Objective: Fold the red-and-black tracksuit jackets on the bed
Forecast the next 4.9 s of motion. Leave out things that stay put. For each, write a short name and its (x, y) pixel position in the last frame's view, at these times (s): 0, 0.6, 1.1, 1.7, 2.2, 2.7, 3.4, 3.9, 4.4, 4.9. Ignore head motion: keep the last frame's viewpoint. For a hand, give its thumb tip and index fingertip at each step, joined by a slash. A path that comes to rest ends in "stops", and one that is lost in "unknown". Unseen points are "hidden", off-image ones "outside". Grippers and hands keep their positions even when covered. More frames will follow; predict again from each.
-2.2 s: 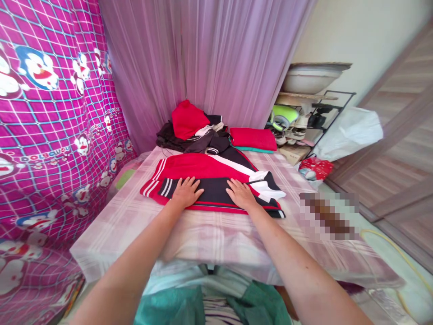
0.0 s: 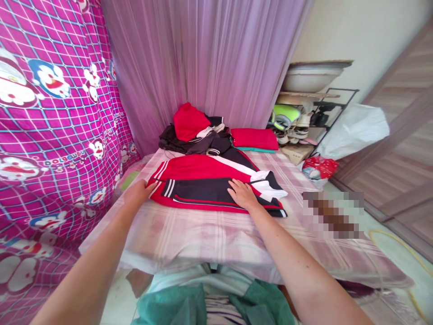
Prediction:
left hand: (157, 183)/(148, 191) (154, 182)/(152, 181) (193, 191)/(191, 184) stops
right hand: (229, 189)/(228, 181) (229, 189)/(228, 182) (229, 188)/(228, 181) (226, 194)/(225, 186) (263, 194)/(256, 192) (261, 195)/(256, 194) (271, 193)/(267, 189) (281, 190)/(282, 186) (287, 190)/(284, 188) (280, 194)/(274, 192)

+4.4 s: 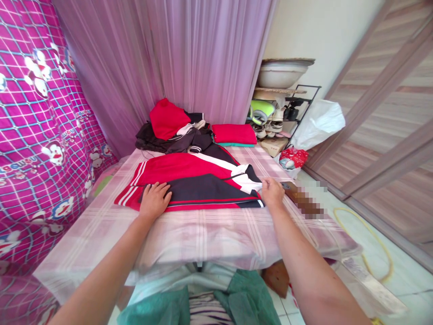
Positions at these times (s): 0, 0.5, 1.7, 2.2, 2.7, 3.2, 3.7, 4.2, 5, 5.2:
right hand: (264, 182)/(262, 180) (258, 187)/(254, 184) (255, 188)/(253, 187) (245, 187)/(244, 184) (237, 182)/(236, 178) (235, 193)/(232, 188) (252, 189)/(249, 187) (256, 192)/(256, 188) (261, 187)/(260, 189) (256, 187)/(257, 190)

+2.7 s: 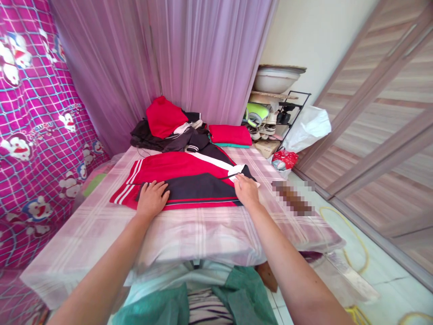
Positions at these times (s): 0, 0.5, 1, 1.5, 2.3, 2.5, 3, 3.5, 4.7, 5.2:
right hand: (235, 181)/(233, 177) (232, 193)/(229, 187) (248, 188)/(245, 187) (252, 191)/(252, 187) (257, 186)/(255, 189) (252, 187)/(252, 190) (253, 191)/(252, 193) (253, 192)/(254, 193) (216, 193)/(213, 186) (233, 196)/(229, 189)

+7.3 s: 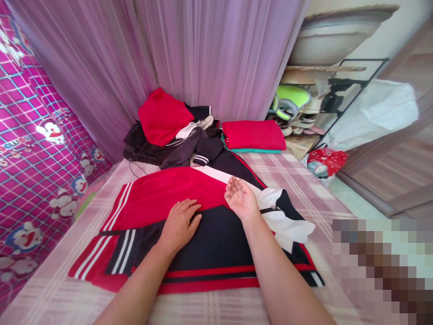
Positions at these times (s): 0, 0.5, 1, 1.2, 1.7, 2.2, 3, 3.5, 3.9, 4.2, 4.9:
left hand: (200, 215)/(202, 206) (200, 215)/(202, 207) (199, 215)/(202, 207) (200, 215)/(202, 207) (199, 215)/(202, 207) (199, 215)/(202, 207) (200, 214)/(202, 206) (199, 215)/(202, 206) (200, 215)/(202, 207) (199, 215)/(202, 207) (180, 201)/(181, 197)
right hand: (236, 180)/(233, 178) (235, 181)/(234, 177) (235, 180)/(234, 178) (234, 181)/(234, 178) (237, 179)/(239, 176) (268, 177)/(263, 173) (247, 182)/(245, 175) (244, 185)/(247, 176) (240, 187)/(241, 179) (230, 186)/(230, 178) (232, 189)/(230, 184)

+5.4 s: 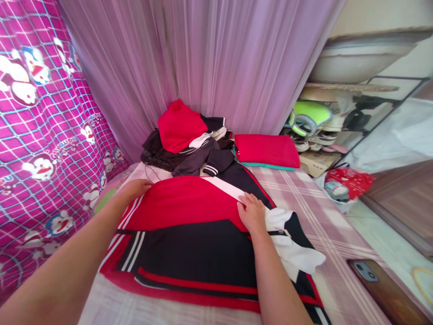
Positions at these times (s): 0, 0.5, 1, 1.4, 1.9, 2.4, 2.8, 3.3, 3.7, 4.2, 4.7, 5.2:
left hand: (151, 186)/(153, 186) (151, 187)/(148, 186) (153, 184)/(152, 177) (206, 193)/(205, 183) (210, 187)/(205, 181) (211, 183)/(206, 177) (205, 193)/(201, 183) (194, 214)/(192, 201) stops

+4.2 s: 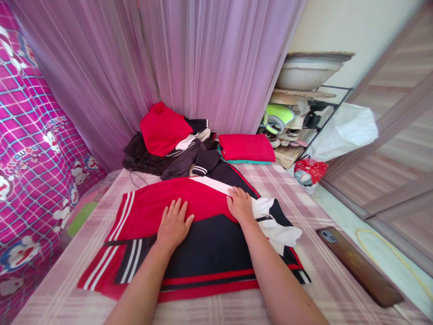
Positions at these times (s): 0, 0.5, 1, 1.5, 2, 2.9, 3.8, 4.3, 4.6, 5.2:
red, black and white tracksuit jacket: (196, 229) (196, 229) (196, 229) (196, 229) (196, 229) (204, 230) stops
right hand: (229, 196)/(228, 190) (229, 196)/(228, 190) (229, 196)/(228, 191) (229, 197)/(228, 191) (229, 197)/(227, 192) (239, 196)/(234, 191) (239, 198)/(233, 194) (239, 197)/(233, 194) (241, 195)/(237, 190) (244, 188)/(243, 189)

